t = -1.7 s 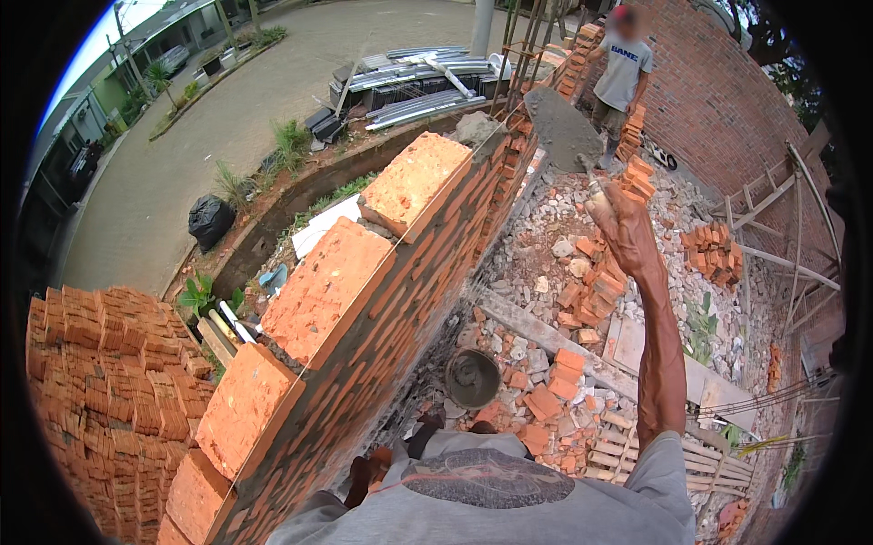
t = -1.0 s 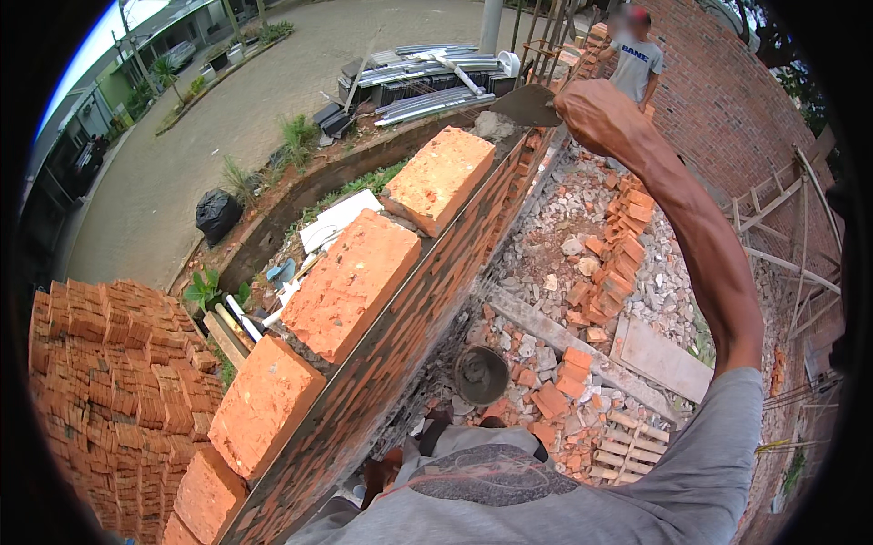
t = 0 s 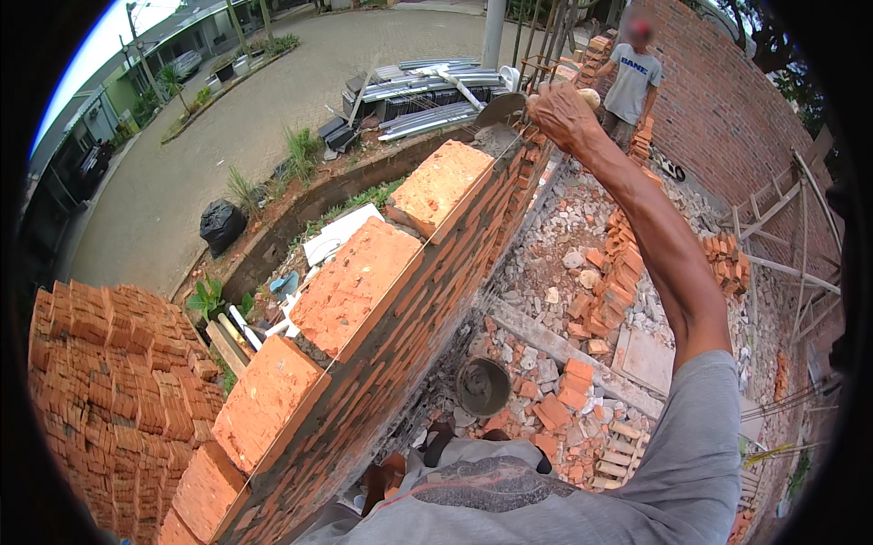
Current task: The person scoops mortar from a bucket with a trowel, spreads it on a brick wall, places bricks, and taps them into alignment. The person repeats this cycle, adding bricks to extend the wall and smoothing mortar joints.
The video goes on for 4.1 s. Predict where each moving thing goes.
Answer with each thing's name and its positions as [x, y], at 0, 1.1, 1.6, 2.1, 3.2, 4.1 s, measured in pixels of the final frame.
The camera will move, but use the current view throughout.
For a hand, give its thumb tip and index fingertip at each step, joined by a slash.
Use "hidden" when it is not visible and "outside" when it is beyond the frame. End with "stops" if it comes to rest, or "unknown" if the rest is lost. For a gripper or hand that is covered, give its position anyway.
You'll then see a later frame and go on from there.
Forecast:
steel trowel with wooden handle: [507, 109] [509, 272] [587, 472] [549, 504] [551, 481] [568, 427]
red clay brick: hidden [443, 406] [523, 101] [492, 130] stops
left hand: [397, 471]/[374, 465] [453, 423]/[425, 393] [533, 116]/[493, 78] [495, 128]/[475, 121] [485, 127]/[464, 121] [446, 417]/[441, 406]
right hand: [548, 112]/[550, 106] [520, 291]/[512, 296] [568, 457]/[566, 463] [550, 495]/[547, 501] [544, 486]/[544, 495] [552, 453]/[563, 453]

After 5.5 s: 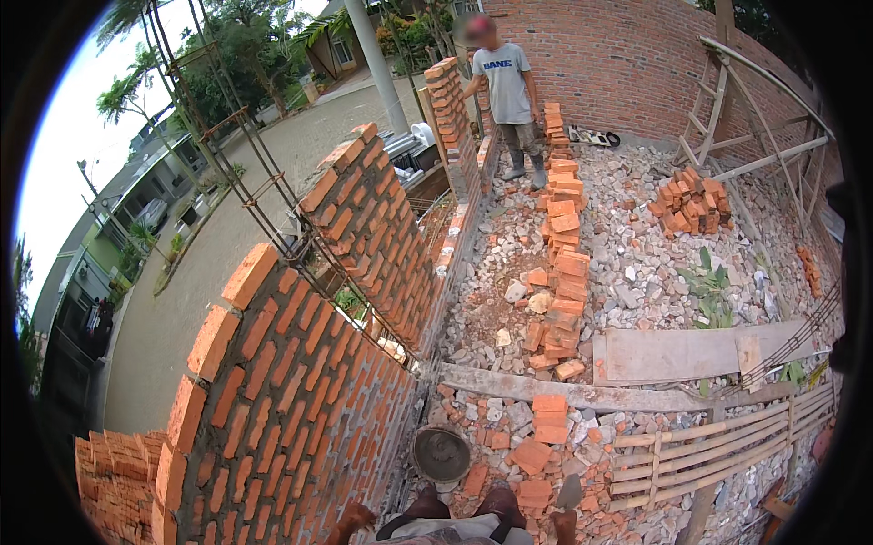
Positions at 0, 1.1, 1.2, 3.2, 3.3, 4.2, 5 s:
steel trowel with wooden handle: [569, 496] [468, 466] [462, 467] [457, 486] [447, 486] [461, 490] [461, 439]
mortar bucket: [441, 454] [446, 458] [445, 455] [460, 457] [460, 457] [460, 456] [446, 452]
left hand: [376, 513]/[374, 520] [424, 440]/[420, 440] [424, 438]/[423, 439] [454, 456]/[452, 448] [454, 458]/[451, 451] [456, 456]/[454, 449] [404, 491]/[394, 492]
right hand: [551, 513]/[556, 512] [463, 488]/[466, 483] [459, 478]/[460, 472] [456, 490]/[459, 492] [448, 486]/[450, 487] [463, 494]/[466, 497] [474, 470]/[482, 461]

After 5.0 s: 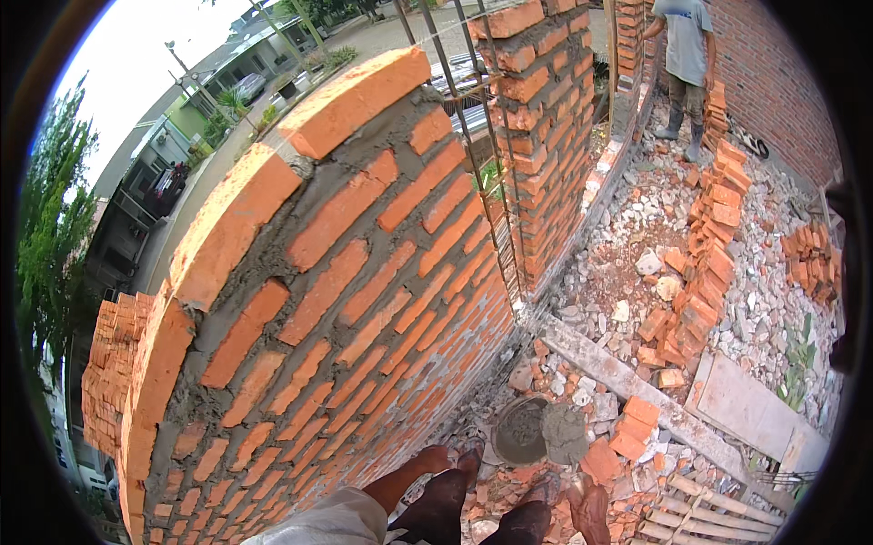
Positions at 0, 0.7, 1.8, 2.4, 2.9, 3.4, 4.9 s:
steel trowel with wooden handle: [567, 443] [205, 165] [317, 77] [284, 95] [387, 263] [400, 54] [175, 226]
left hand: [457, 466]/[443, 460] [412, 475]/[406, 476] [407, 464]/[399, 471] [402, 460]/[391, 469] [396, 463]/[383, 470] [407, 468]/[393, 475] [406, 480]/[398, 484]
right hand: [568, 489]/[579, 479] [252, 170]/[198, 200] [377, 155]/[393, 83] [336, 191]/[364, 116] [401, 323]/[398, 320] [451, 91]/[524, 138] [144, 298]/[168, 239]

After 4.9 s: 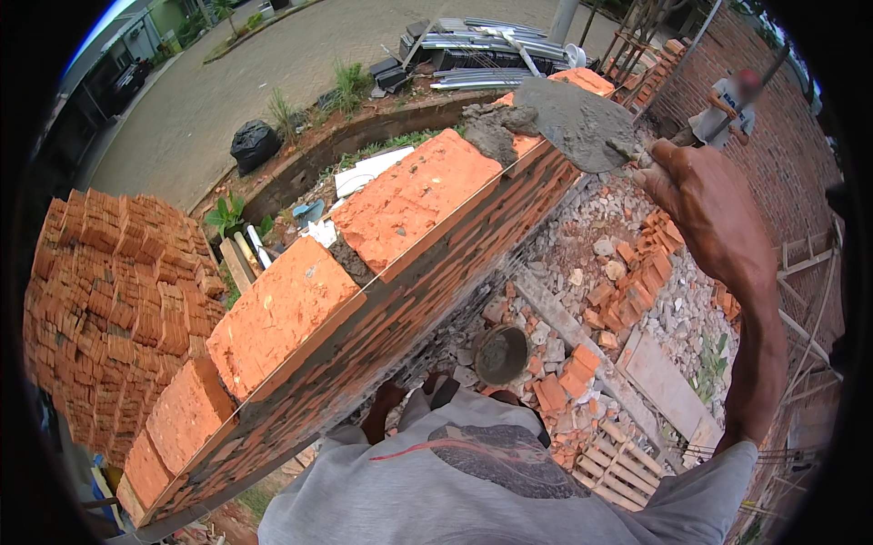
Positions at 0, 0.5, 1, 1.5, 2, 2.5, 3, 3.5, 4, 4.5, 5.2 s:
steel trowel with wooden handle: [589, 131] [565, 126] [549, 121] [542, 135] [525, 218] [554, 298] [573, 146] [462, 199] [409, 208] [486, 127] [527, 373]
left hand: [408, 389]/[397, 395] [418, 377]/[404, 387] [411, 380]/[397, 385] [416, 375]/[400, 384] [406, 385]/[392, 389] [411, 384]/[397, 394] [422, 381]/[409, 387] [412, 390]/[400, 400] [420, 385]/[410, 400] [417, 386]/[405, 397] [346, 468]/[341, 469]
right hand: [646, 180]/[669, 175] [640, 189]/[654, 163] [623, 213]/[633, 176] [616, 199]/[632, 171] [533, 274]/[536, 275] [556, 317]/[556, 319] [624, 185]/[619, 189] [546, 223]/[559, 209] [500, 239]/[512, 197] [564, 200]/[566, 174] [529, 393]/[533, 391]

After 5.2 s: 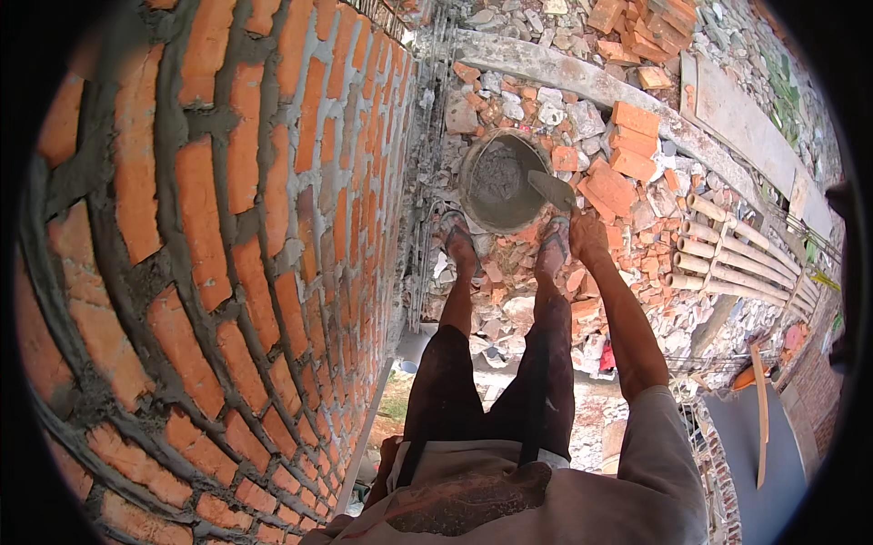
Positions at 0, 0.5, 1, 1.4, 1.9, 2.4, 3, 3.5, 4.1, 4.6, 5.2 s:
steel trowel with wooden handle: [557, 193] [500, 201] [545, 206] [508, 493] hidden hidden hidden hidden hidden hidden outside
left hand: [407, 429]/[406, 427] [421, 426]/[422, 427] [444, 430]/[444, 429] [489, 396]/[485, 395] [439, 372]/[441, 370] [409, 357]/[420, 363] [409, 350]/[416, 359] [396, 343]/[408, 354] [397, 342]/[404, 352] [398, 347]/[406, 359] [405, 347]/[420, 359]
right hand: [574, 227]/[579, 219] [513, 219]/[515, 219] [579, 243]/[579, 225] [687, 528]/[675, 475] unknown

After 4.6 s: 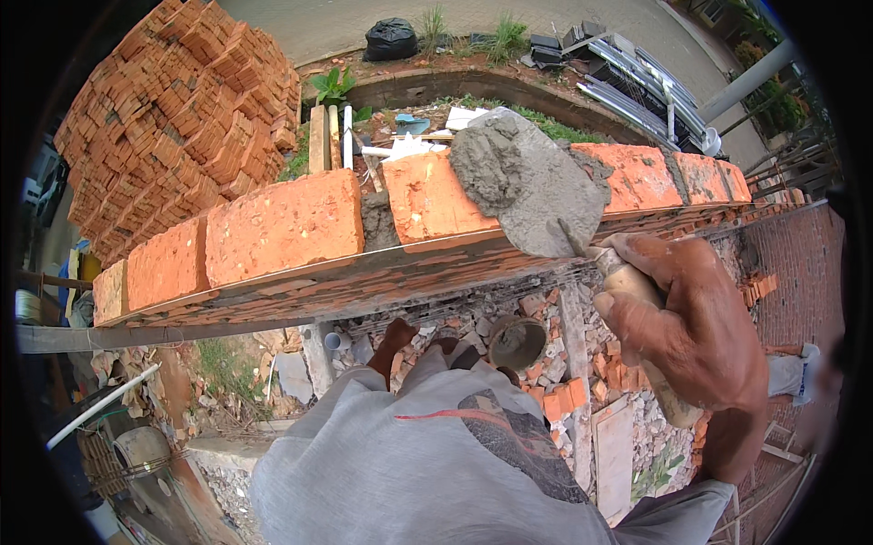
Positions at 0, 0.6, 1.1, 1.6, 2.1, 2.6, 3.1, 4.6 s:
steel trowel with wooden handle: [557, 207] [467, 216] [440, 252] [613, 351] [522, 360] [503, 344] [492, 352] [556, 363]
left hand: [421, 328]/[407, 337] [416, 333]/[404, 347] [416, 331]/[402, 344] [375, 377]/[372, 379] [341, 424]/[336, 430] [352, 422]/[348, 428] [353, 424]/[349, 430] [402, 427]/[403, 433]
right hand: [617, 316]/[633, 254] [558, 330]/[573, 258] [542, 306]/[560, 228] [606, 371]/[618, 359] [512, 367]/[517, 364] [496, 365]/[500, 357] [485, 366]/[484, 367] [622, 396]/[599, 374]

